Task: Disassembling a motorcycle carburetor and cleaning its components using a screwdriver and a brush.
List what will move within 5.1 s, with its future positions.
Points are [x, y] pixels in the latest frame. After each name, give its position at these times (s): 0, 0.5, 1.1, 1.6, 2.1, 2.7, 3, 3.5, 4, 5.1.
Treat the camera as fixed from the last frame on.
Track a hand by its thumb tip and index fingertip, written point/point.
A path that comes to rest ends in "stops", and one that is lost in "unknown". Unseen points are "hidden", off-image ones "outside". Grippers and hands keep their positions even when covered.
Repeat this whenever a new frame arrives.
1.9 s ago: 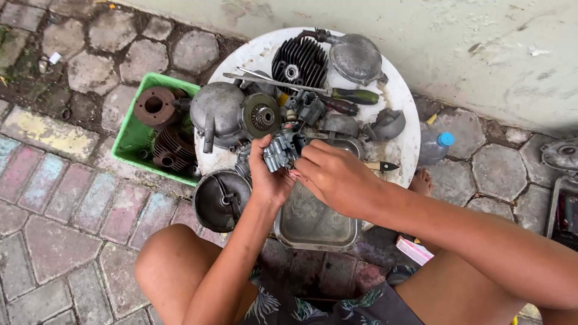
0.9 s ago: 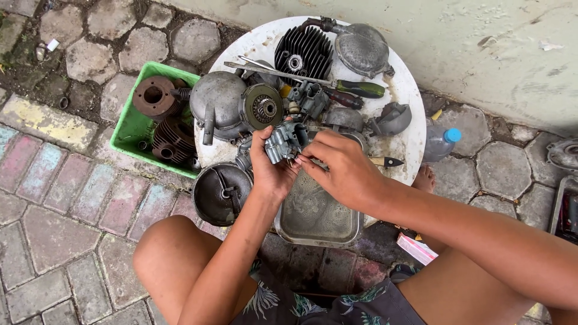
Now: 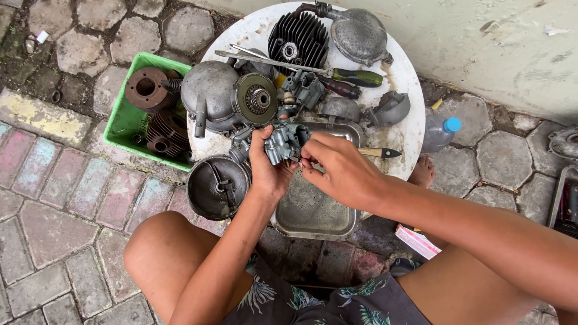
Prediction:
grey metal carburetor: [285, 144] [288, 144] [291, 148] [292, 148] [284, 140] [269, 133] [267, 133] [246, 121] [212, 119] [215, 116]
long screwdriver with green and black handle: [303, 68] [303, 68] [303, 68] [303, 68] [303, 68] [309, 71] [312, 72] [313, 64] [326, 153] [349, 171]
left hand: [270, 119]/[292, 124] [275, 120]/[290, 131] [280, 128]/[293, 136] [281, 128]/[300, 125] [269, 122]/[297, 115] [254, 117]/[280, 109] [251, 117]/[276, 108] [225, 106]/[253, 94] [193, 106]/[222, 89] [195, 104]/[221, 87]
right hand: [310, 167]/[307, 167] [314, 173]/[317, 183] [314, 171]/[322, 182] [318, 166]/[319, 163] [352, 86]/[351, 77] [330, 66]/[333, 73] [322, 83]/[323, 78] [331, 85]/[327, 79] [395, 173]/[327, 137] [411, 185]/[345, 151]

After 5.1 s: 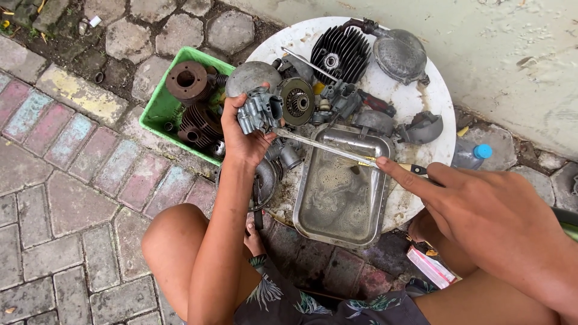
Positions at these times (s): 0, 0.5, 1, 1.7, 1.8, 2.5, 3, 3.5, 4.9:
grey metal carburetor: [259, 111] [263, 113] [264, 109] [262, 111] [263, 112] [269, 113] stops
long screwdriver with green and black handle: [406, 172] [415, 178] [429, 180] [430, 173] [429, 172] [435, 162] [437, 170] [433, 166] [426, 158]
left hand: [244, 97]/[269, 85] [251, 99]/[270, 86] [252, 97]/[262, 84] [251, 99]/[261, 88] [251, 99]/[262, 88] [258, 100]/[270, 91] [257, 100]/[275, 90] [260, 98]/[278, 89] [254, 97]/[274, 87]
right hand: [447, 199]/[385, 158] [423, 203]/[410, 158] [429, 188]/[407, 179] [427, 174]/[411, 172] [427, 174]/[411, 173] [430, 173]/[416, 170] [414, 168]/[425, 171] [406, 165]/[413, 166] [399, 157]/[396, 152]

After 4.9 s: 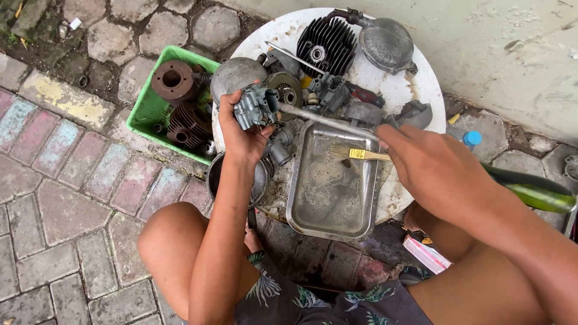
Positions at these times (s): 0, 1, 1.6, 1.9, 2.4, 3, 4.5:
grey metal carburetor: [256, 107] [253, 105] [251, 105] [250, 103] [252, 103] [249, 104] [242, 93]
long screwdriver with green and black handle: [408, 149] [406, 163] [404, 161] [403, 161] [403, 159] [403, 162] [411, 149]
left hand: [239, 94]/[259, 83] [236, 94]/[250, 78] [233, 96]/[245, 76] [231, 94]/[244, 75] [233, 94]/[245, 74] [232, 95]/[243, 75] [224, 83]/[241, 69]
right hand: [387, 148]/[384, 143] [385, 163]/[352, 141] [380, 156]/[347, 141] [382, 156]/[346, 139] [381, 153]/[347, 138] [381, 156]/[347, 140] [376, 143]/[363, 139]

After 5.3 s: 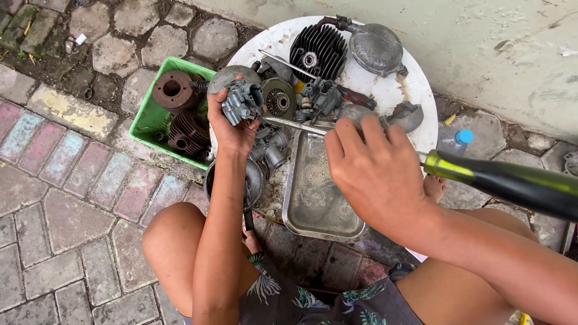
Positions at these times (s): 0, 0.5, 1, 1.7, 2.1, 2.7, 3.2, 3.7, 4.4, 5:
grey metal carburetor: [242, 102] [242, 102] [257, 104] [266, 105] [276, 108] [282, 111] [289, 113] [293, 115] stops
long screwdriver with green and black handle: [402, 153] [411, 133] [343, 65] [328, 76] stops
left hand: [226, 91]/[241, 77] [225, 92]/[246, 82] [238, 89]/[258, 78] [250, 89]/[268, 81] [260, 90]/[278, 87] [269, 92]/[285, 86] [275, 95]/[291, 92] [279, 99]/[296, 95] stops
right hand: [361, 138]/[351, 152] [374, 113]/[362, 123] [320, 64]/[331, 68] [294, 112]/[300, 106] [291, 120]/[291, 116] [298, 128]/[301, 121] [309, 125]/[308, 128] [312, 134]/[316, 134] [308, 135]/[313, 131] [312, 133]/[314, 134]

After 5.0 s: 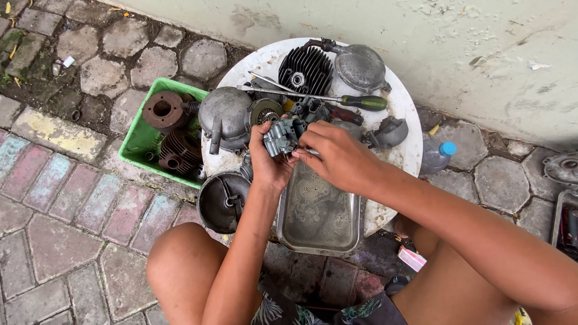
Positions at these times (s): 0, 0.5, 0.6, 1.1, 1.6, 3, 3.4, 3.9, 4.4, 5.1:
left hand: [269, 120]/[287, 113] [271, 119]/[288, 111] [273, 120]/[289, 114] [273, 119]/[290, 113] [272, 120]/[289, 114] [270, 120]/[288, 114] [275, 122]/[293, 117] [275, 117]/[292, 122] [274, 119]/[287, 128] [274, 121]/[292, 135]

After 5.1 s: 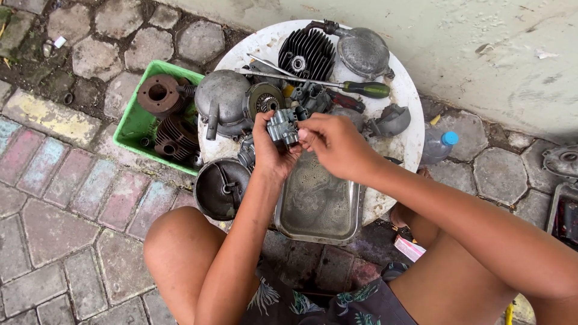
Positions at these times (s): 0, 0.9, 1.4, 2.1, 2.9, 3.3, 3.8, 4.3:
grey metal carburetor: [285, 126] [295, 136] [302, 138] [287, 128] [288, 122] [293, 125] [306, 127] [325, 129]
left hand: [273, 108]/[292, 122] [290, 115]/[305, 130] [300, 116]/[309, 134] [287, 111]/[265, 110] [300, 114]/[277, 101] [300, 106]/[279, 101] [288, 103]/[296, 117] [311, 138]/[320, 155]
right hand: [304, 134]/[296, 138] [309, 145]/[302, 136] [305, 155]/[317, 146] [303, 153]/[306, 157] [303, 148]/[299, 163] [305, 150]/[307, 167] [323, 145]/[322, 162] [340, 145]/[346, 164]

